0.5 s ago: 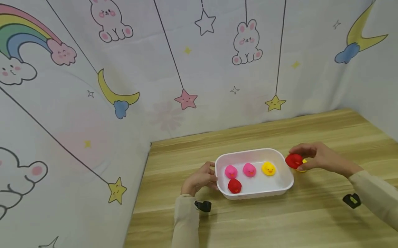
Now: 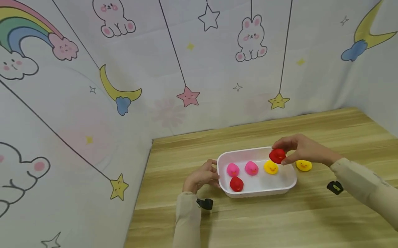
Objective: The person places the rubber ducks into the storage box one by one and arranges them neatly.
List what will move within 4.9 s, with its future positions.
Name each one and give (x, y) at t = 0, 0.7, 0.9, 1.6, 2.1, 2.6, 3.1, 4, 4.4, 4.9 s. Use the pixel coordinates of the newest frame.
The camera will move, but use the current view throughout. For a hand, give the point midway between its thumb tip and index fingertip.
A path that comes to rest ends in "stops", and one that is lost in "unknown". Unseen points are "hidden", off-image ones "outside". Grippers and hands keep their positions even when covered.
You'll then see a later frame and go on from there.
red rubber duck: (277, 156) (259, 161) (255, 166) (253, 177) (254, 182) stops
right hand: (271, 156) (253, 162) (250, 168) (249, 177) (250, 183) (254, 174) (271, 157) (298, 151) (297, 159) (295, 162)

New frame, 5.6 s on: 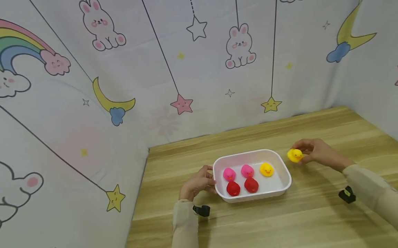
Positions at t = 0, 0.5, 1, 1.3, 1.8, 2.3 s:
yellow rubber duck: (295, 155) (289, 154) (281, 157) (274, 163) (269, 174) hidden
right hand: (288, 155) (282, 155) (274, 157) (268, 163) (263, 174) unknown

